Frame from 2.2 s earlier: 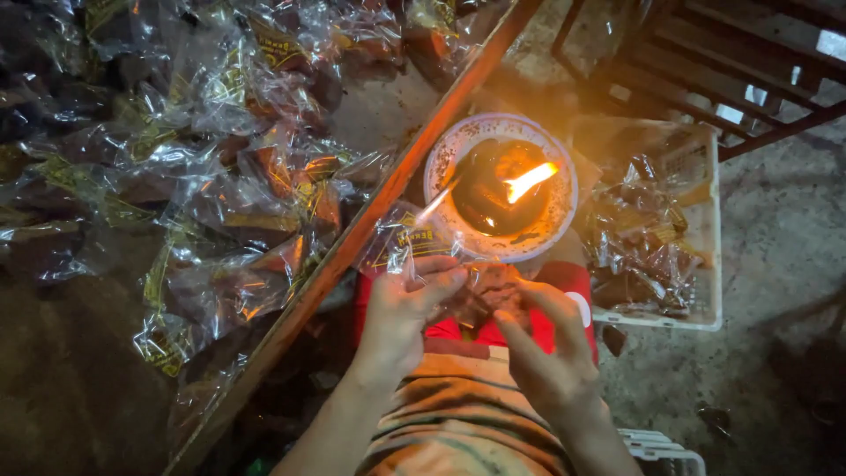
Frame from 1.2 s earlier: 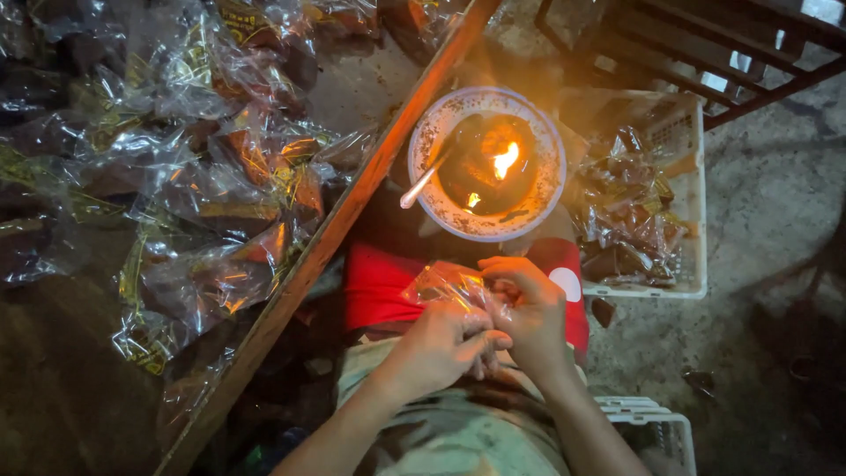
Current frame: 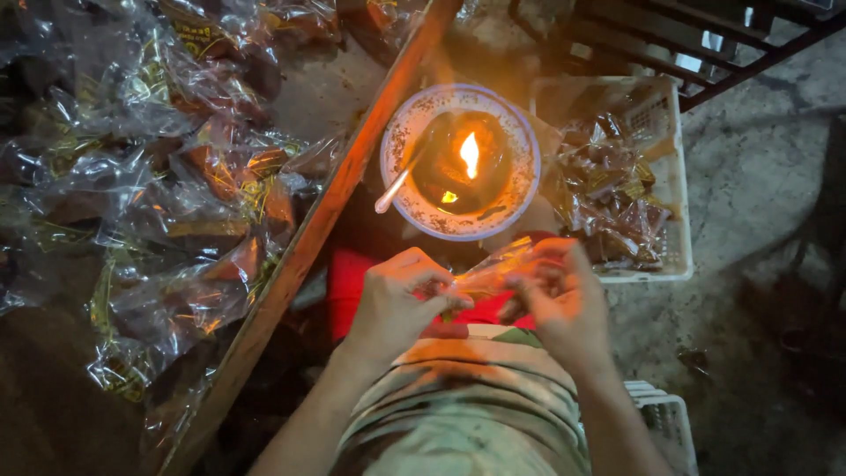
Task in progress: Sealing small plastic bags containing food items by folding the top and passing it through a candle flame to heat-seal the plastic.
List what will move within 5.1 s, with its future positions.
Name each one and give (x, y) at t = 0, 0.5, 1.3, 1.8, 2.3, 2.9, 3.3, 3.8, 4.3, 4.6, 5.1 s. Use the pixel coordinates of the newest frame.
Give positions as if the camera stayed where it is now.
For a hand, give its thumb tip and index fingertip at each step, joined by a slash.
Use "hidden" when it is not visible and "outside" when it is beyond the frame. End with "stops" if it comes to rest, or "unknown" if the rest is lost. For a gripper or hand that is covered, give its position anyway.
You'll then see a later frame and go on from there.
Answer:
clear plastic snack bag with yellow label: (486, 280) (468, 272) (459, 235) (485, 279) (567, 260) hidden hidden hidden hidden hidden hidden
clear plastic snack bag with yellow label: hidden hidden hidden hidden hidden hidden hidden (40, 60) (465, 277) (460, 265) (472, 334)
left hand: (474, 305)/(455, 300) (436, 257)/(428, 263) (474, 213)/(476, 239) (498, 305)/(490, 272) (530, 436)/(569, 362) (181, 67)/(88, 23) (136, 58)/(134, 63) (33, 60)/(47, 93) (481, 305)/(483, 289) (445, 247)/(435, 241) (467, 332)/(492, 304)
right hand: (509, 276)/(534, 256) (506, 282)/(516, 292) (557, 270)/(568, 283) (507, 250)/(509, 269) (580, 246)/(547, 262) (650, 258)/(635, 264) (622, 264)/(620, 266) (615, 278)/(613, 274) (487, 267)/(484, 274) (452, 303)/(461, 264) (497, 311)/(490, 342)

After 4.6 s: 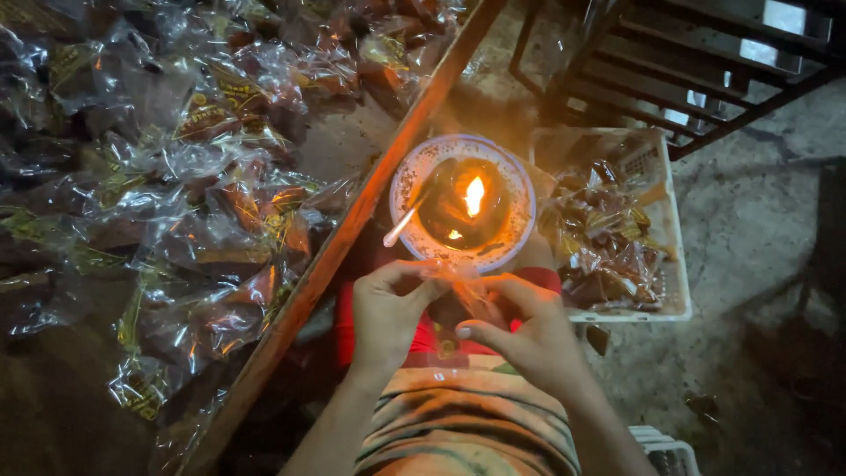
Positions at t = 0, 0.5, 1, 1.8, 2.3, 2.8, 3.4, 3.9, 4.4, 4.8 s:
clear plastic snack bag with yellow label: (463, 294) (473, 358) (462, 322) (481, 329) (481, 303) (489, 319) (488, 296) (470, 287) (459, 251) (464, 246)
left hand: (450, 277)/(440, 272) (469, 357)/(493, 332) (422, 270)/(416, 243) (466, 320)/(468, 314) (459, 291)/(458, 287) (492, 337)/(480, 314) (465, 298)/(450, 296) (440, 270)/(437, 259) (467, 243)/(472, 265) (473, 234)/(476, 263)
right hand: (455, 328)/(464, 293) (496, 335)/(489, 364) (469, 383)/(473, 370) (490, 333)/(496, 326) (499, 313)/(518, 271) (501, 291)/(501, 307) (547, 277)/(560, 263) (509, 283)/(517, 310) (609, 279)/(624, 308) (533, 284)/(535, 288)

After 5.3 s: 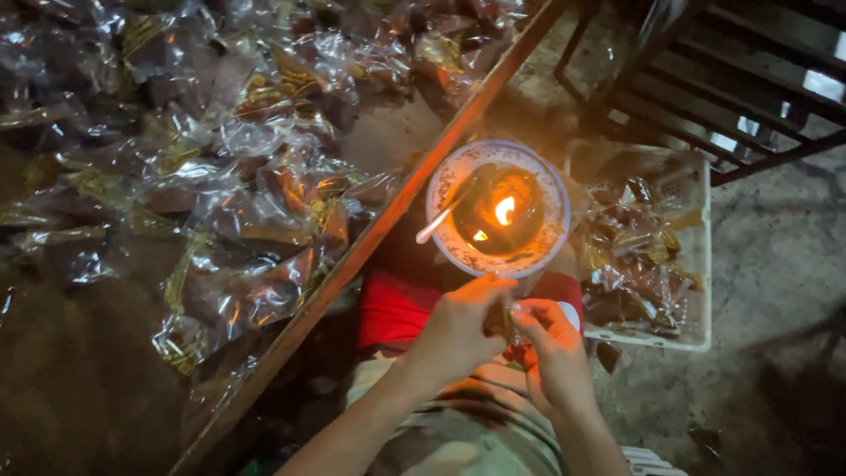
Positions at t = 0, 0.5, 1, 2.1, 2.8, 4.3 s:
clear plastic snack bag with yellow label: (505, 323) (653, 317) hidden hidden hidden hidden
clear plastic snack bag with yellow label: hidden hidden hidden (452, 301) (469, 326) (424, 272)
brown food piece: hidden hidden hidden hidden (373, 332) (498, 318)
left hand: (498, 334)/(518, 300) (395, 225)/(356, 190) (187, 234)/(181, 237) (341, 225)/(342, 214) (356, 327)/(392, 299) (420, 285)/(407, 255)
right hand: (520, 312)/(518, 312) (676, 302)/(660, 312) (631, 310)/(617, 312) (440, 305)/(429, 315) (471, 319)/(456, 326) (502, 332)/(505, 321)

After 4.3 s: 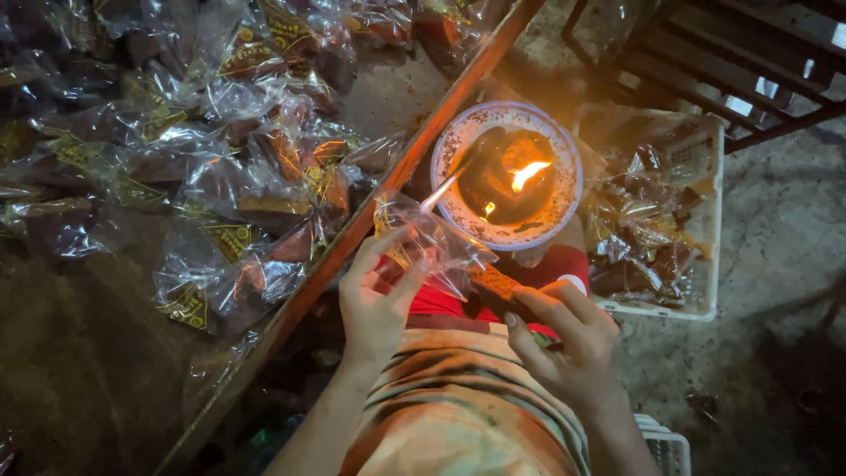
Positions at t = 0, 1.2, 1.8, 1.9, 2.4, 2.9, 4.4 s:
clear plastic snack bag with yellow label: (430, 246) (419, 260) (430, 272) (431, 273) (426, 250) (430, 250) (468, 283)
brown food piece: (509, 294) (515, 347) (508, 330) (505, 334) (523, 309) (529, 309) hidden
left hand: (426, 260)/(412, 228) (438, 261)/(414, 239) (457, 276)/(433, 247) (458, 281)/(433, 247) (416, 247)/(417, 256) (418, 248)/(430, 253) (518, 331)/(508, 308)
right hand: (513, 308)/(516, 296) (510, 301)/(512, 296) (486, 289)/(495, 277) (487, 290)/(492, 279) (533, 259)/(516, 262) (519, 332)/(587, 302) (490, 306)/(504, 267)

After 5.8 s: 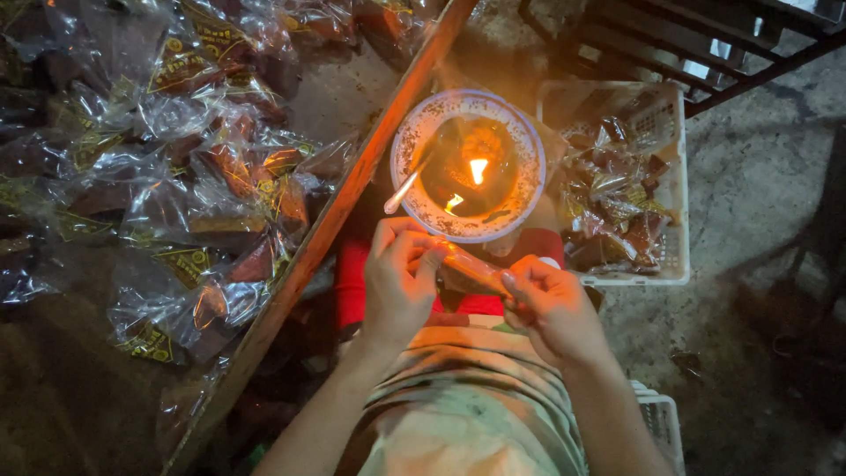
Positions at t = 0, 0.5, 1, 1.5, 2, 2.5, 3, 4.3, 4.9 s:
clear plastic snack bag with yellow label: (471, 270) (462, 249) (473, 224) (476, 275) (559, 263) hidden hidden hidden hidden
clear plastic snack bag with yellow label: hidden hidden hidden hidden hidden hidden (176, 72) (503, 249) (487, 253)
left hand: (445, 244)/(431, 251) (485, 256)/(469, 265) (487, 207)/(493, 228) (495, 308)/(484, 264) (393, 161)/(354, 91) outside (173, 109)/(180, 80) (479, 246)/(482, 221) (462, 233)/(454, 234)
right hand: (503, 276)/(516, 301) (587, 263)/(612, 291) (528, 248)/(530, 259) (506, 268)/(516, 291) (562, 258)/(552, 253) (607, 285)/(610, 283) (597, 279)/(591, 280) (539, 242)/(562, 202) (542, 237)/(541, 230)

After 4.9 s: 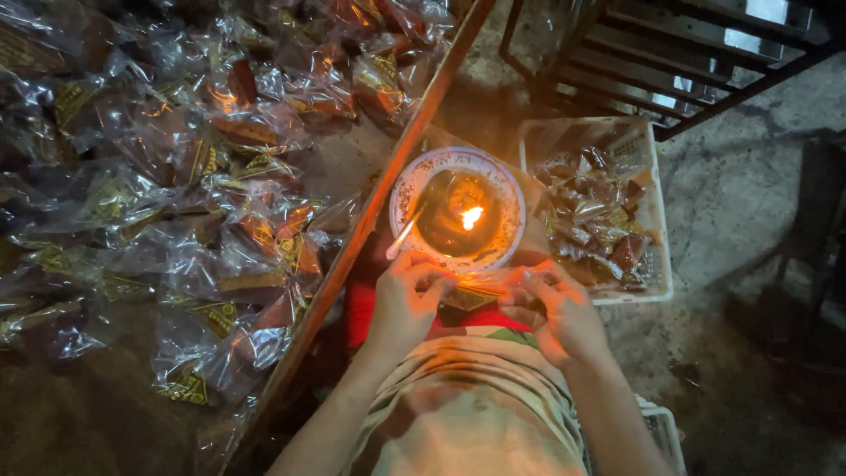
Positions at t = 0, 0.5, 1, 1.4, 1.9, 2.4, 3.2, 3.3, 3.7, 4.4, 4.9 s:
clear plastic snack bag with yellow label: (478, 288) (490, 283) (465, 264) (475, 293) (574, 252) hidden hidden hidden hidden hidden hidden
clear plastic snack bag with yellow label: (330, 225) (330, 225) (330, 225) (330, 225) (321, 229) (312, 233) (446, 310) (450, 305) (479, 302) (481, 282) (468, 298)
left hand: (454, 277)/(447, 278) (487, 291)/(473, 272) (481, 270)/(478, 271) (491, 321)/(475, 263) (367, 222)/(350, 194) (314, 240)/(311, 222) (444, 302)/(444, 300) (445, 284)/(441, 305) (471, 307)/(470, 284) (458, 296)/(456, 270) (437, 279)/(439, 281)
right hand: (523, 275)/(521, 269) (508, 276)/(527, 264) (480, 254)/(477, 253) (478, 290)/(487, 297) (602, 275)/(553, 270) (573, 271)/(545, 274) (454, 291)/(465, 310) (451, 313)/(468, 265) (545, 240)/(537, 252) (518, 283)/(518, 274) (495, 284)/(516, 298)

